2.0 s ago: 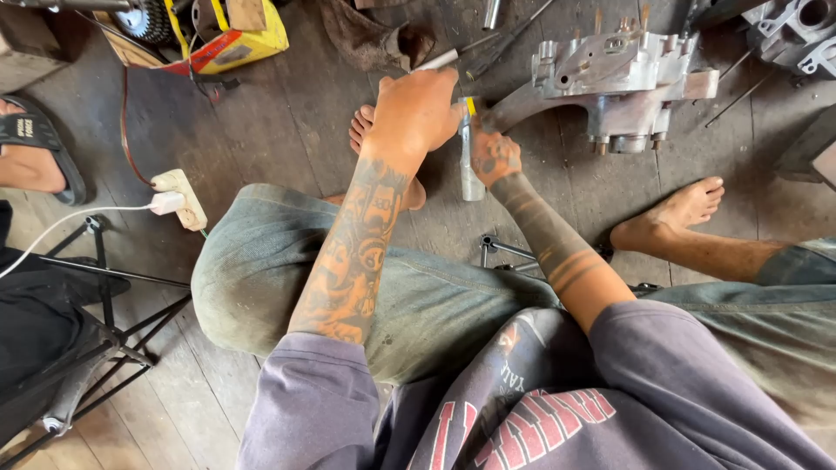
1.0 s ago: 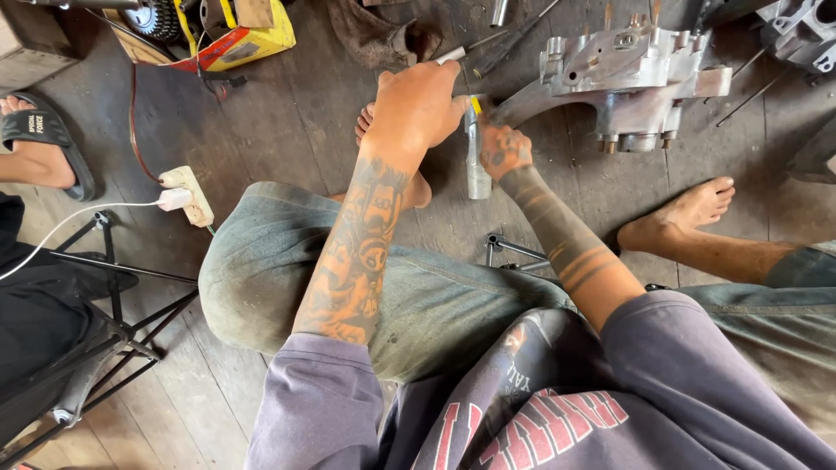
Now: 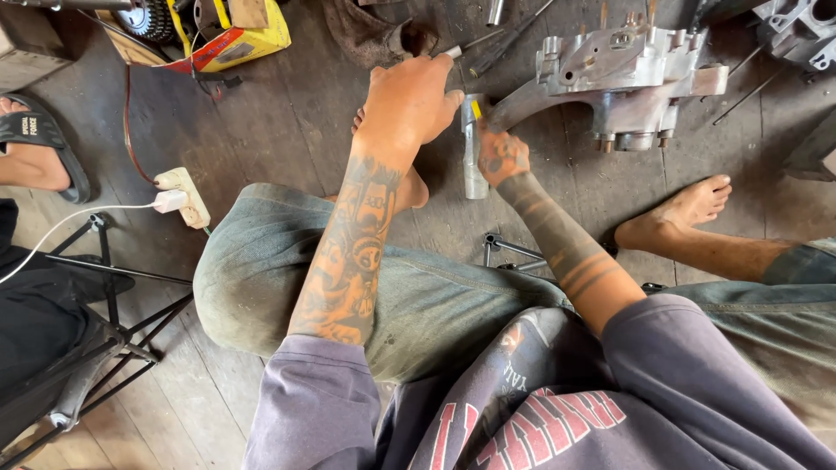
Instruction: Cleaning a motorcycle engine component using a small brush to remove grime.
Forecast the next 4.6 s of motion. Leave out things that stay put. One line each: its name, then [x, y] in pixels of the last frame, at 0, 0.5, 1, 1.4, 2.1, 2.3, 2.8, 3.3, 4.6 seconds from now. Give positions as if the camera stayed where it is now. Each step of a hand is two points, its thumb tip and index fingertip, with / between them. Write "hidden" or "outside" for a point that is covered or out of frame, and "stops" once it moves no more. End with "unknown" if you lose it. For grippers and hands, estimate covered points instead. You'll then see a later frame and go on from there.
left hand: [455, 93]/[445, 68] [456, 93]/[443, 76] [458, 93]/[448, 65] [454, 92]/[443, 70] [459, 98]/[440, 96] [458, 97]/[443, 88] [459, 93]/[444, 78] [458, 98]/[440, 92] [458, 100]/[448, 74]
right hand: [489, 152]/[481, 115] [493, 158]/[481, 130] [498, 161]/[486, 127] [496, 161]/[484, 128] [488, 154]/[482, 116] [496, 158]/[483, 133] [494, 172]/[484, 133] [491, 148]/[484, 116] [469, 146]/[484, 142]

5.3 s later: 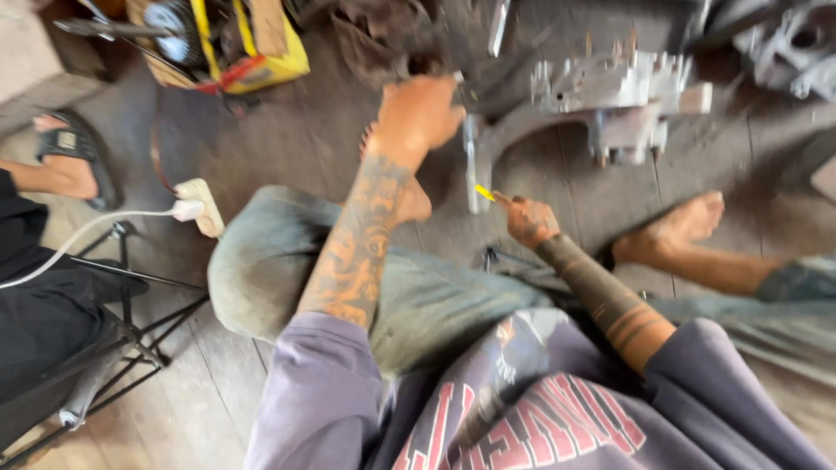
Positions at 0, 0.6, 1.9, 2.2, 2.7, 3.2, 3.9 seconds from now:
small yellow brush: [494, 197] [500, 196] [462, 199] [477, 182] [662, 113] [663, 94] [700, 109]
silver engine casing with curved arm: [598, 110] [596, 106] [596, 102] [594, 99] [612, 102] [645, 99] [654, 107]
left hand: [459, 109]/[453, 86] [462, 116]/[446, 108] [463, 115]/[447, 105] [454, 115]/[442, 114] [498, 126]/[500, 91] [588, 118]/[610, 41] [597, 120]/[601, 52]
right hand: [514, 211]/[493, 193] [508, 198]/[501, 192] [468, 194]/[470, 178] [492, 175]/[489, 179] [671, 118]/[659, 112] [676, 97]/[666, 98] [698, 119]/[695, 120]

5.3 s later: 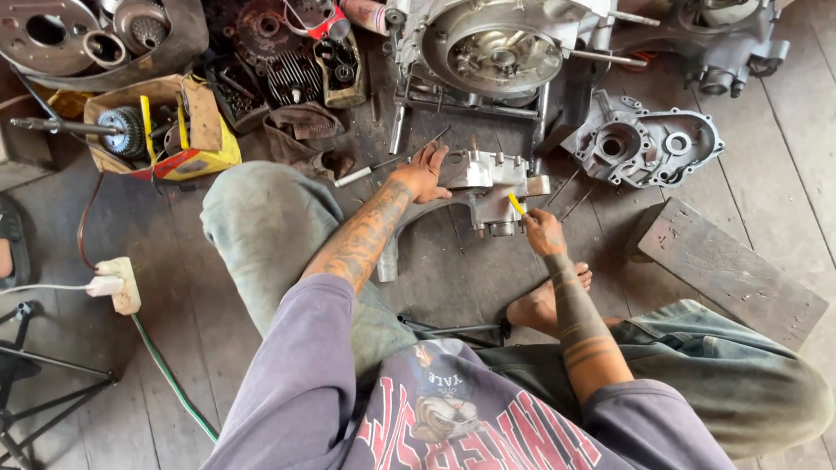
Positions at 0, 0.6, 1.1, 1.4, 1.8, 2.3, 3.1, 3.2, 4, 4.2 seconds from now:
small yellow brush: [522, 211] [509, 213] [539, 222] [545, 219] [560, 230] [540, 217] [547, 214] [520, 215] [548, 218] [555, 232]
right hand: [523, 214]/[520, 216] [514, 218]/[515, 219] [527, 217]/[527, 217] [532, 212]/[532, 217] [542, 222]/[545, 227] [521, 211]/[526, 213] [524, 212]/[540, 210] [501, 216]/[514, 212] [525, 219]/[537, 215] [534, 228]/[547, 230]

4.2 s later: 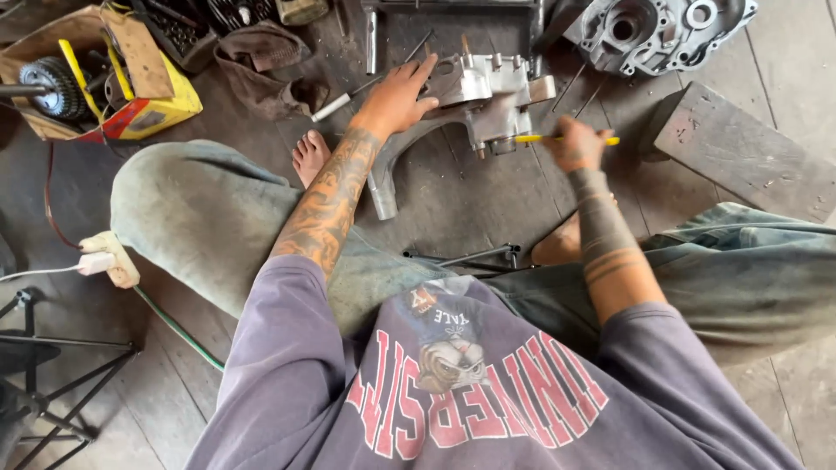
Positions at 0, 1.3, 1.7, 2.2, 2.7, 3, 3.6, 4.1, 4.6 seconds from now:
small yellow brush: [566, 140] [599, 133] [588, 117] [575, 110] [573, 120] [602, 107] [541, 96] [530, 116] [531, 112]
silver engine casing with curved arm: [468, 108] [472, 105] [479, 100] [486, 97] [485, 99] [484, 100] [477, 104] [468, 107] [467, 107]
left hand: [437, 101]/[433, 54] [436, 100]/[433, 54] [437, 99]/[435, 53] [439, 99]/[438, 53] [440, 97]/[437, 51] [435, 113]/[437, 50] stops
right hand: [541, 138]/[557, 139] [573, 127]/[593, 132] [565, 112]/[584, 118] [552, 108]/[567, 113] [558, 114]/[567, 119] [577, 102]/[593, 107] [548, 99]/[557, 98] [543, 122]/[540, 126] [532, 130]/[534, 125]

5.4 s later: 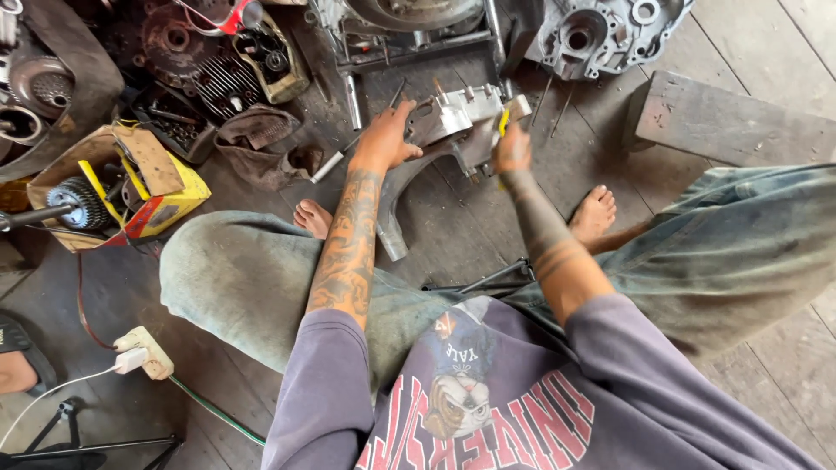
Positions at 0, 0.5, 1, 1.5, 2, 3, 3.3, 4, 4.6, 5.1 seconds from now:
small yellow brush: [502, 132] [466, 181] [467, 170] [478, 161] [475, 162] [490, 161] [508, 124] [507, 131] [527, 128] [526, 127]
right hand: [504, 140]/[504, 138] [474, 186]/[474, 188] [472, 179]/[473, 177] [477, 168]/[481, 167] [472, 169]/[478, 169] [473, 167]/[474, 162] [492, 132]/[490, 130] [491, 144]/[491, 137] [509, 140]/[510, 134] [509, 134]/[509, 127]

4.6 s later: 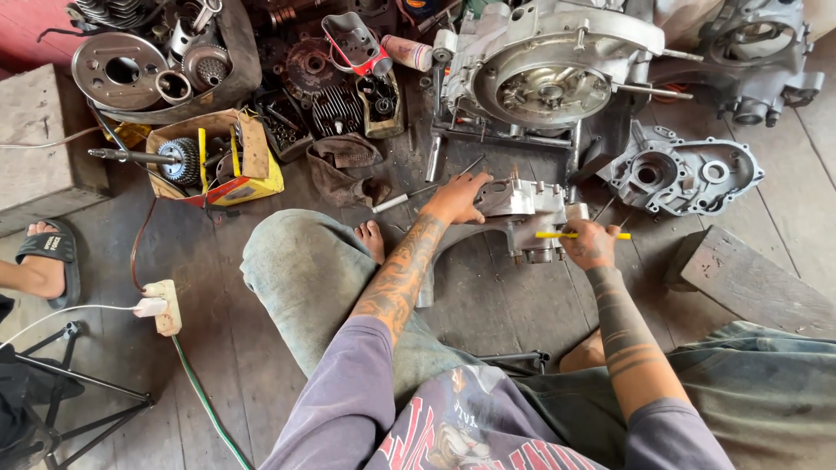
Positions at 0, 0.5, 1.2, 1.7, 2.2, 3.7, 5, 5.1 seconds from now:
silver engine casing with curved arm: [508, 222] [509, 222] [502, 216] [496, 214] [490, 207] [514, 213] [502, 214] [501, 214]
right hand: [563, 239]/[565, 234] [564, 233]/[566, 228] [563, 229]/[567, 222] [561, 228]/[563, 222] [561, 227]/[567, 221] [550, 238]/[548, 238] [561, 237]/[559, 233] [563, 239]/[560, 233]

